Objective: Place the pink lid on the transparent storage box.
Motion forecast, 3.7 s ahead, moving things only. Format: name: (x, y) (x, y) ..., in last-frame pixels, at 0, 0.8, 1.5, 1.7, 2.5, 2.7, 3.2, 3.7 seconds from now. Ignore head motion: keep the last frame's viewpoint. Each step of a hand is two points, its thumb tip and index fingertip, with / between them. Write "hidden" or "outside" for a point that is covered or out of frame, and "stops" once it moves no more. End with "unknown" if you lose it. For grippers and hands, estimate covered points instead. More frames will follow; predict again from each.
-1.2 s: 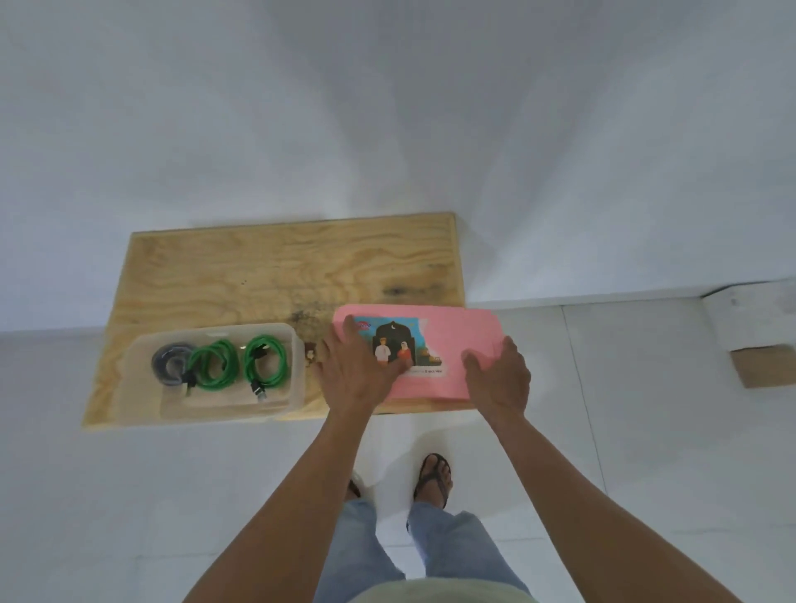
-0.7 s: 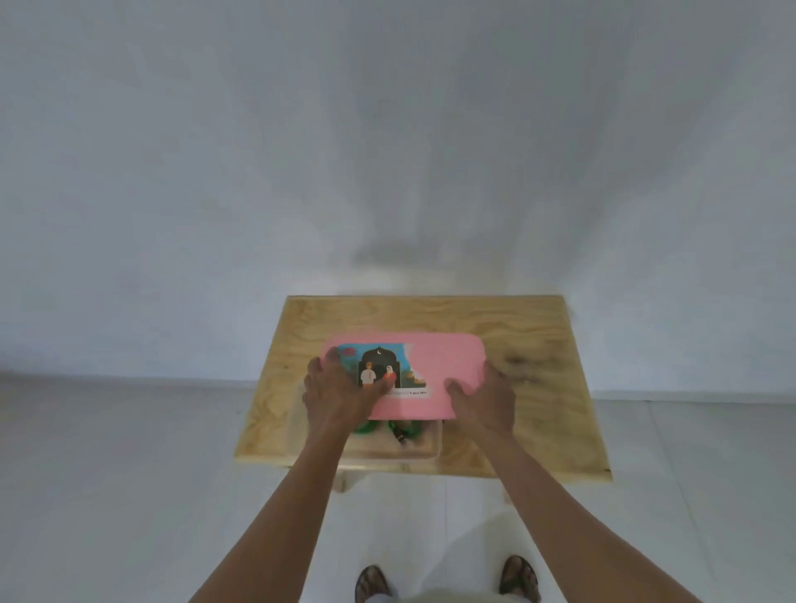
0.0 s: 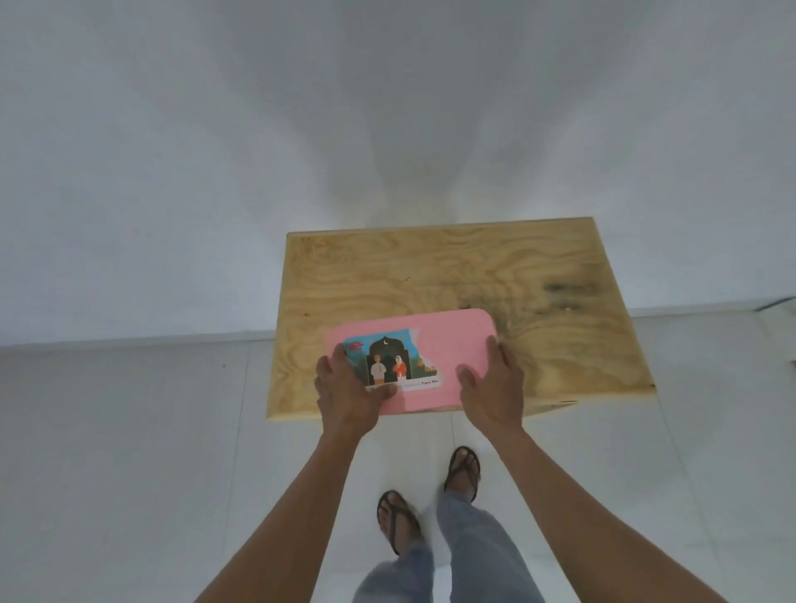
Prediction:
pink lid with picture sticker: (412, 362) (416, 355) (417, 354) (417, 354) (417, 343) (416, 314) (416, 242) (418, 234)
left hand: (395, 387)/(343, 348) (395, 373)/(341, 335) (396, 352)/(360, 318) (396, 352)/(359, 320) (398, 383)/(359, 339) (397, 351)/(361, 313) (400, 270)/(365, 239) (400, 259)/(366, 230)
right hand: (465, 367)/(493, 339) (471, 363)/(495, 336) (448, 342)/(466, 311) (447, 344)/(466, 313) (439, 376)/(470, 337) (438, 345)/(469, 309) (436, 263)/(463, 235) (434, 252)/(462, 226)

